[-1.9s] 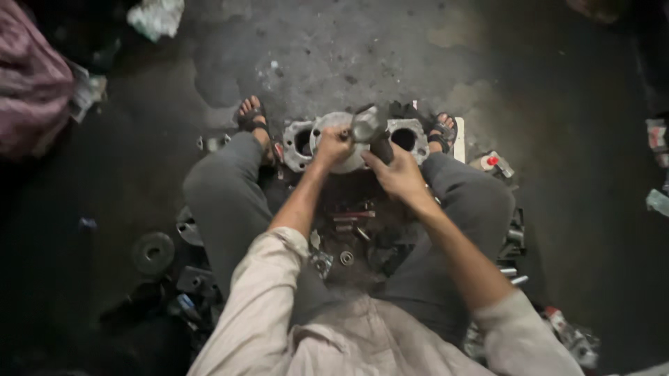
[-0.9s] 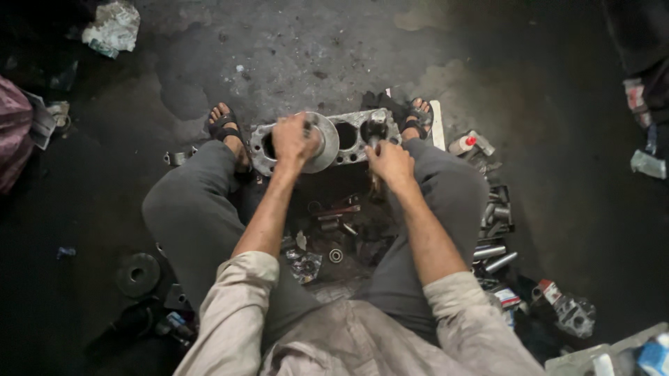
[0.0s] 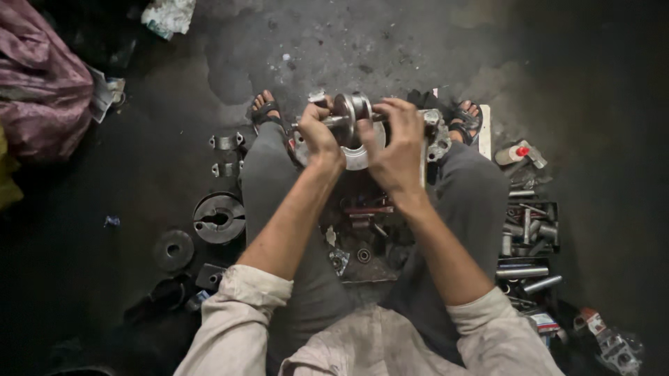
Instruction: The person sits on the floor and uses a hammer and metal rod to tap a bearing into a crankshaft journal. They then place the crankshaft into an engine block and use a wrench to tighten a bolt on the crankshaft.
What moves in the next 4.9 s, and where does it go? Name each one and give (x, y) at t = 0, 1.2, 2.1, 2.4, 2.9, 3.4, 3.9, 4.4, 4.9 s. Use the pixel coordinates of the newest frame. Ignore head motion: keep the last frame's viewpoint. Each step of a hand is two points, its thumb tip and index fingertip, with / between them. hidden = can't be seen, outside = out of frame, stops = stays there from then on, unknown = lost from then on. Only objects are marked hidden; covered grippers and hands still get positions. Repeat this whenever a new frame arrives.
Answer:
hammer: (428, 138) (428, 138) (428, 138) (427, 139) (430, 138) (640, 78) (458, 54) (453, 122) (431, 141)
metal rod: (317, 100) (363, 113) (371, 112) (368, 119) (371, 126) (376, 124) (377, 125) (354, 100) (362, 124)
crankshaft: (352, 118) (356, 128) (364, 134) (360, 129) (362, 132) (364, 132) (366, 131) (358, 140) (358, 138)
left hand: (324, 108)/(328, 102) (366, 118)/(360, 106) (373, 120)/(372, 109) (373, 127)/(374, 114) (376, 130)/(378, 121) (382, 129)/(378, 119) (382, 131)/(382, 125) (366, 106)/(369, 103) (364, 139)/(360, 120)
right hand: (365, 124)/(380, 110) (417, 148)/(426, 133) (405, 169)/(412, 159) (414, 162)/(425, 156) (415, 140)/(434, 147) (558, 99)/(544, 91) (437, 103)/(444, 100) (440, 123)/(447, 129) (423, 150)/(435, 152)

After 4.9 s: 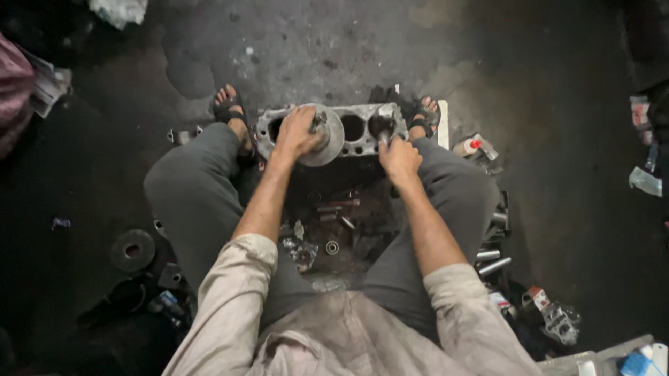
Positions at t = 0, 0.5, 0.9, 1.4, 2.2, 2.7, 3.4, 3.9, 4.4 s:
hammer: (385, 134) (383, 137) (383, 137) (383, 137) (383, 137) (387, 136) (387, 138) (376, 132) (359, 123)
metal rod: (320, 118) (234, 49) (255, 84) (255, 85) (312, 114) (325, 120) (325, 123) (331, 126) (321, 110)
crankshaft: (316, 132) (267, 66) (291, 89) (294, 92) (317, 133) stops
left hand: (323, 132)/(318, 114) (241, 56)/(246, 52) (271, 90)/(273, 87) (281, 92)/(286, 90) (325, 123)/(310, 106) (331, 128)/(328, 111) (331, 127)/(328, 115) (334, 129)/(332, 117) (329, 121)/(330, 112)
right hand: (380, 143)/(393, 145) (354, 136)/(355, 128) (278, 105)/(307, 80) (280, 100)/(309, 82) (369, 159)/(372, 151) (378, 150)/(389, 140) (377, 142)/(399, 135) (595, 32)/(582, 22) (348, 134)/(354, 135)

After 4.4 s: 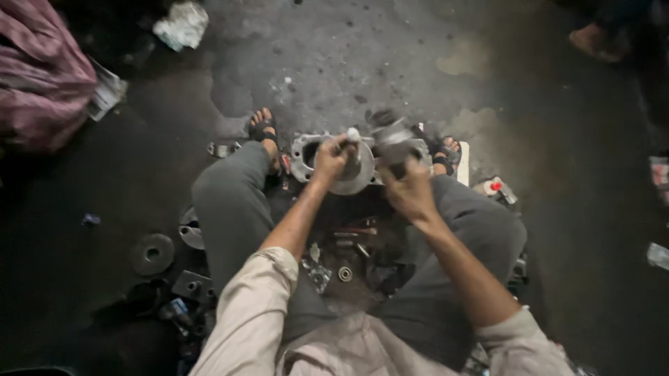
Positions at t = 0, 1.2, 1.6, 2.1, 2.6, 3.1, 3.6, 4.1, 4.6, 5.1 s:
hammer: (395, 149) (414, 169) stops
metal rod: (351, 138) (317, 101) (304, 105) (294, 106) (276, 111) (298, 104) (351, 146) (353, 152) (339, 134) (356, 151)
crankshaft: (347, 161) (343, 132) (338, 121) (339, 110) (319, 119) (325, 129) (347, 156) (348, 160) stops
left hand: (358, 148)/(360, 140) (327, 113)/(329, 109) (308, 120)/(307, 108) (309, 120)/(307, 108) (294, 120)/(289, 110) (307, 117)/(306, 108) (355, 150)/(349, 139) (353, 157)/(350, 141) (345, 153)/(339, 131) (359, 159)/(361, 145)
right hand: (380, 160)/(384, 161) (396, 170)/(403, 170) (358, 153)/(371, 136) (325, 122)/(354, 105) (336, 206)/(346, 178) (356, 190)/(356, 165) (415, 196)/(417, 187) (401, 196)/(403, 189) (403, 200)/(407, 186) (397, 200)/(405, 186)

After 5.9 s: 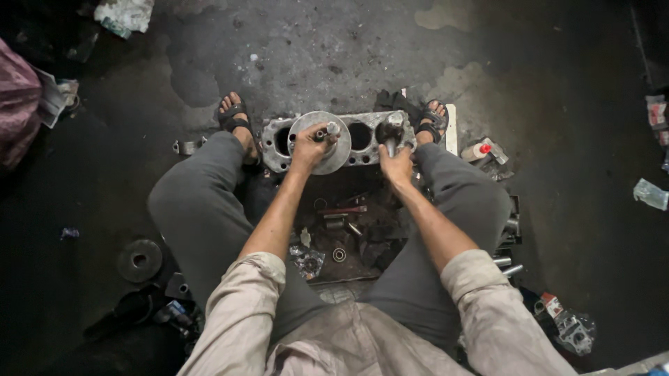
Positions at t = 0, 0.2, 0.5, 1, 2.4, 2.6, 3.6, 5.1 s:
hammer: (392, 143) (398, 139) (384, 139) (349, 139) (393, 141) stops
metal rod: (332, 129) (333, 130) (335, 130) (332, 131) (268, 65) (268, 95) (259, 92) (332, 129)
crankshaft: (322, 138) (322, 138) (323, 137) (319, 138) (306, 103) (285, 103) (299, 108) (323, 139)
left hand: (339, 134)/(339, 124) (340, 133)/(335, 119) (340, 132)/(339, 122) (331, 128)/(333, 121) (282, 85)/(285, 76) (259, 90)/(273, 80) (274, 104)/(278, 95) (325, 131)/(323, 125)
right hand: (380, 142)/(403, 146) (388, 148)/(397, 150) (576, 42)/(594, 32) (348, 136)/(366, 133) (368, 145)/(371, 141) (358, 144)/(359, 136) (315, 125)/(338, 99) (381, 164)/(382, 157)

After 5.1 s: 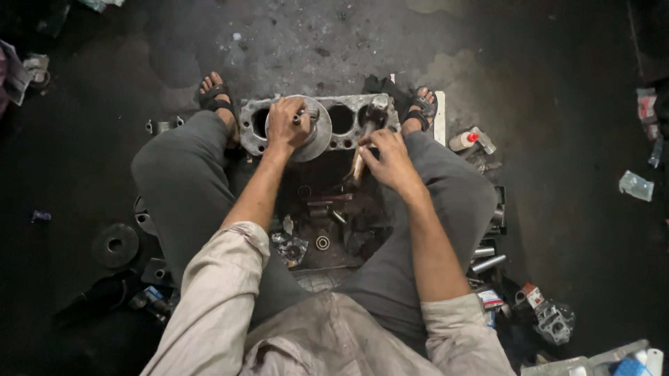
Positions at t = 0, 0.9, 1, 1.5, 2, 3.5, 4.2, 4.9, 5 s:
hammer: (370, 125) (370, 125) (370, 125) (368, 130) (373, 128) (384, 102) (373, 124) (372, 134) (372, 134)
metal rod: (313, 114) (278, 77) (307, 96) (312, 112) (313, 115) (304, 85) (313, 115) (324, 90) (328, 95)
crankshaft: (302, 123) (301, 128) (301, 128) (301, 123) (302, 124) (303, 131) (302, 129) (316, 117) (319, 116)
left hand: (305, 115)/(303, 109) (293, 83)/(291, 73) (311, 106)/(311, 92) (317, 122)/(313, 107) (319, 123)/(317, 111) (315, 91)/(316, 79) (314, 126)/(304, 107) (328, 115)/(316, 94) (329, 116)/(318, 92)
right hand: (361, 151)/(362, 143) (359, 158)/(365, 148) (362, 153)/(370, 146) (361, 128)/(391, 134) (367, 126)/(378, 137) (388, 100)/(385, 116) (356, 133)/(366, 130) (341, 123)/(328, 123) (343, 124)/(331, 123)

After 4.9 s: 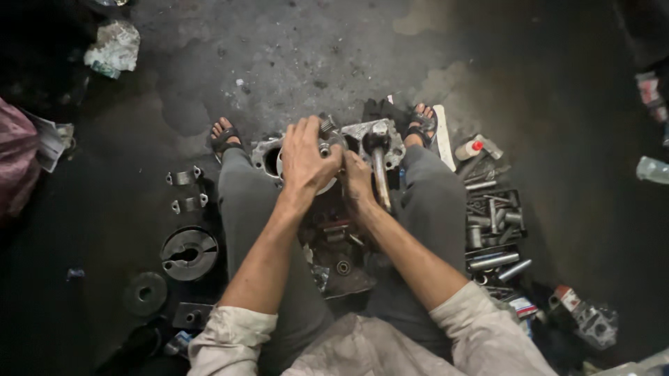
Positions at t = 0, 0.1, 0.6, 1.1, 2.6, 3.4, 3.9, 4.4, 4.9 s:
metal rod: (327, 124) (332, 129) (345, 138) (350, 140) (242, 146) (268, 143) (259, 144) (292, 124) (321, 144)
crankshaft: (323, 149) (326, 148) (330, 154) (332, 154) (316, 157) (303, 164) (305, 161) (309, 162) (315, 159)
left hand: (334, 147)/(321, 129) (335, 147)/(322, 128) (339, 153)/(329, 135) (342, 154)/(332, 138) (230, 124)/(238, 129) (277, 156)/(262, 151) (268, 154)/(253, 151) (305, 132)/(298, 121) (328, 153)/(325, 140)
right hand: (347, 150)/(334, 151) (348, 151)/(337, 151) (347, 151)/(340, 149) (350, 150)/(342, 148) (306, 149)/(306, 143) (291, 161)/(288, 153) (295, 158)/(294, 150) (377, 184)/(380, 175) (374, 175)/(384, 163)

